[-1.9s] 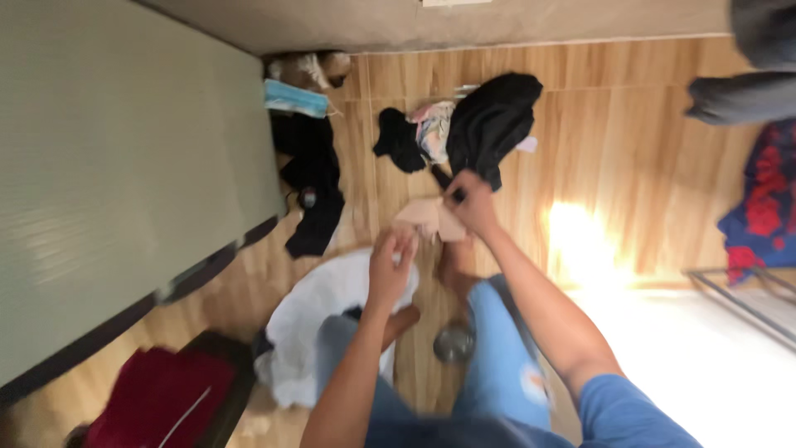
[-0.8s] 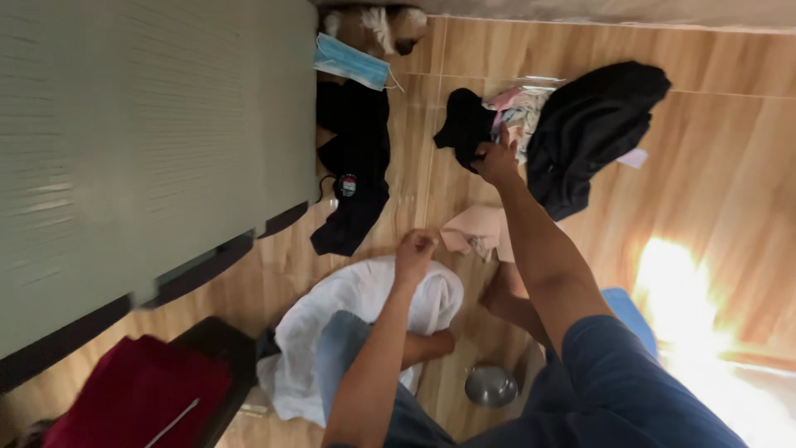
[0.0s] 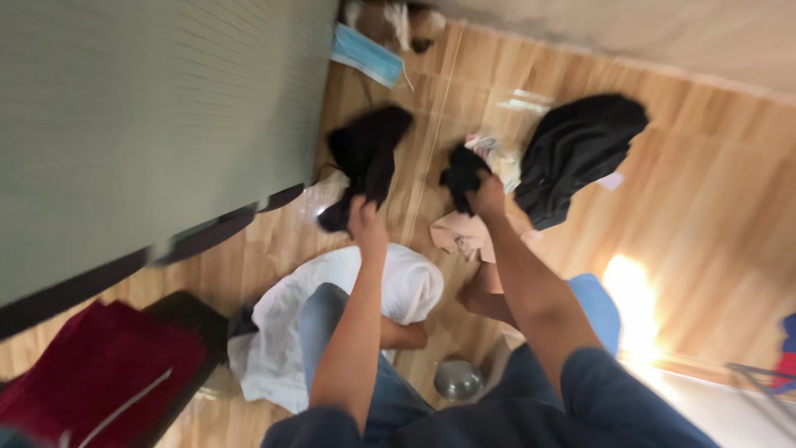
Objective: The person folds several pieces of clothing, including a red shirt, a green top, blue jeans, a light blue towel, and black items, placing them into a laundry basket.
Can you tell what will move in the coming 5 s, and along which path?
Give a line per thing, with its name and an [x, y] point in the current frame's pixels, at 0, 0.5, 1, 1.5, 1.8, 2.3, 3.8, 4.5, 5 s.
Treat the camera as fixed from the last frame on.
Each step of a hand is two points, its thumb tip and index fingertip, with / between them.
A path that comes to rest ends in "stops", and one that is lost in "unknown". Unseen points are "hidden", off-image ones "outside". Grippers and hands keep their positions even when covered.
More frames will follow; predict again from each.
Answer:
bundle of black and floral clothes: [474, 172] [310, 425] outside outside stops
black drawstring shorts: [366, 159] [368, 347] outside outside outside outside outside outside outside
left hand: [370, 204]/[369, 199] [261, 426]/[266, 412] outside outside outside outside outside outside outside
right hand: [468, 188]/[476, 166] [366, 423]/[339, 391] outside outside outside outside outside outside outside

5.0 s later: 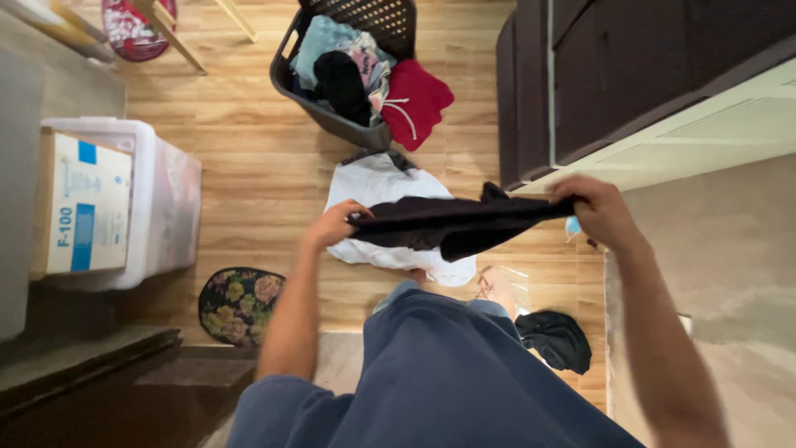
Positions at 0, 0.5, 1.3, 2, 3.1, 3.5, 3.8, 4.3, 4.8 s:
black drawstring shorts: [454, 221] [429, 218] [449, 211] [369, 124] [331, 96] stops
small black cloth piece: hidden hidden hidden [373, 217] [405, 264] [380, 200] hidden hidden hidden
left hand: [352, 229]/[368, 216] [356, 196]/[358, 185] [439, 224]/[406, 201] [321, 122]/[310, 92] [375, 262]/[371, 259] [378, 240]/[377, 238] [374, 209]/[372, 208] [445, 254]/[444, 246] [501, 367]/[502, 358]
right hand: [589, 199]/[570, 190] [524, 213]/[520, 210] [460, 230]/[457, 214] [370, 147]/[379, 110] [411, 265]/[405, 262] [382, 202]/[381, 196] [364, 102]/[366, 81] [505, 334]/[510, 338] [524, 421]/[519, 421]

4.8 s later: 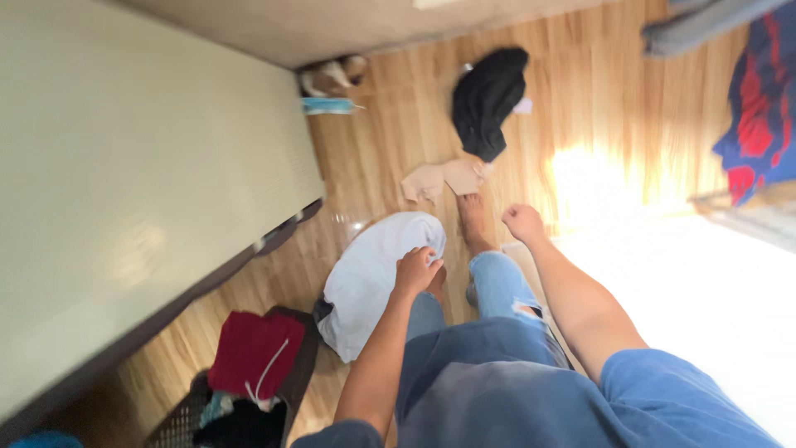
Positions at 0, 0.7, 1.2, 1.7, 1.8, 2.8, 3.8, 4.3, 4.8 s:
large black garment: [488, 100] [514, 153] [465, 160] [412, 230] [410, 232] [339, 271] [362, 267] [423, 310] [383, 325]
left hand: [441, 261]/[434, 255] [473, 219]/[468, 192] [467, 148]/[446, 138] [381, 254]/[396, 239] [369, 273]/[367, 250] [216, 417]/[182, 408] [309, 355]/[243, 336] [353, 393]/[346, 360] [322, 415]/[303, 423]
right hand: [501, 213]/[505, 212] [518, 135]/[542, 144] [461, 178]/[463, 165] [426, 254]/[427, 234] [413, 275]/[405, 255] [328, 327]/[308, 307] [339, 334]/[323, 323] [333, 334]/[319, 296] [348, 364]/[339, 353]

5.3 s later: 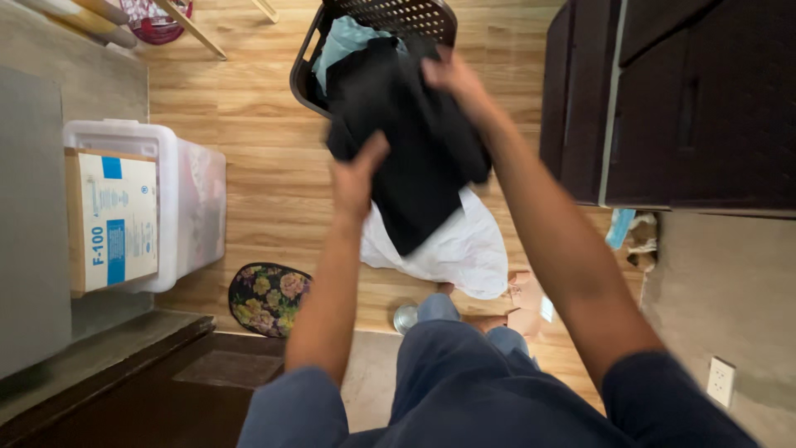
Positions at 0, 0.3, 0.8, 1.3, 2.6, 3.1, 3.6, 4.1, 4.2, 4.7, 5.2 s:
large black garment: [408, 139] [368, 66] stops
beige bra: [525, 302] [525, 302] [525, 302] [525, 302] [528, 299] [356, 179] [290, 130] stops
large white and grey cloth: [454, 246] [454, 246] [454, 246] [454, 246] [454, 246] [454, 246] [454, 246] [400, 247] [391, 238] [374, 307] [293, 288]
left hand: [382, 144]/[371, 123] [368, 159]/[345, 166] [497, 315]/[494, 299] [548, 342]/[547, 328] [549, 331]/[559, 310] [326, 208]/[321, 201] [296, 164]/[277, 177] [400, 314]/[394, 316] [390, 306]/[383, 308] [352, 308]/[350, 302] [234, 363]/[241, 336]
right hand: [427, 70]/[431, 49] [466, 112]/[483, 98] [559, 369]/[579, 380] [578, 369]/[585, 378] [572, 348]/[576, 321] [413, 260]/[422, 242] [422, 281]/[441, 272] [400, 231]/[410, 210] [402, 250]/[408, 228] [401, 358]/[394, 337] [327, 288]/[318, 248]

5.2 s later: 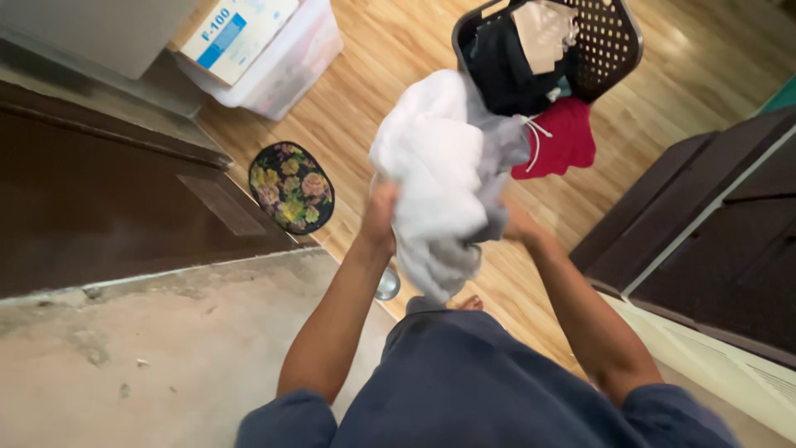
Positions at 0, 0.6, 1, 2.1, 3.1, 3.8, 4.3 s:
large white and grey cloth: [442, 174] [468, 78] outside outside outside outside outside
left hand: [416, 192]/[435, 174] [421, 170]/[357, 95] outside outside outside [539, 3]/outside outside
right hand: [486, 204]/[518, 164] [515, 113]/[553, 84] [552, 59]/[584, 40] outside [580, 12]/outside outside outside

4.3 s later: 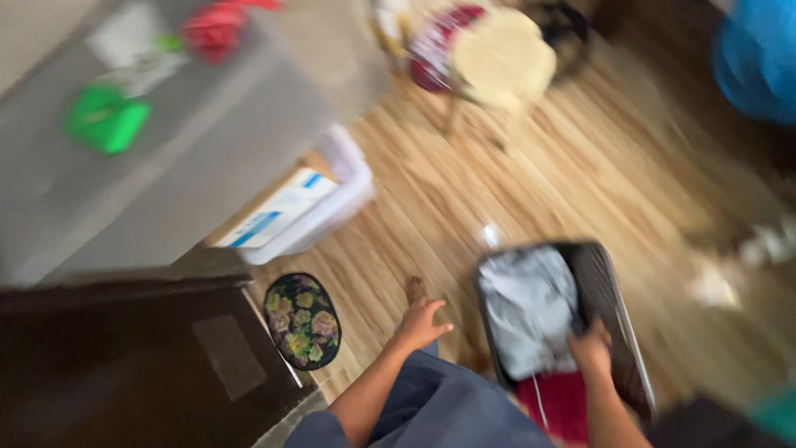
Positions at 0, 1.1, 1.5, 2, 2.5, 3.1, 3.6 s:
coral red top: [218, 27] [457, 231] [494, 307] [552, 323] [566, 325] [559, 322] [595, 344]
brown perforated laundry basket lid: [609, 317] [571, 313] [624, 335] [640, 325] [646, 330] stops
left hand: [451, 327]/[443, 301] [442, 228]/[444, 205] [501, 304]/[514, 294] [559, 320]/[561, 319] [578, 318]/[594, 316] [559, 273]/[560, 276] [552, 293]/[541, 282]
right hand: [560, 325]/[602, 302] [541, 311]/[526, 306] [634, 334]/[622, 334] [668, 338]/[663, 337] [611, 337]/[601, 333] [590, 404]/[579, 395] [608, 383]/[590, 386]

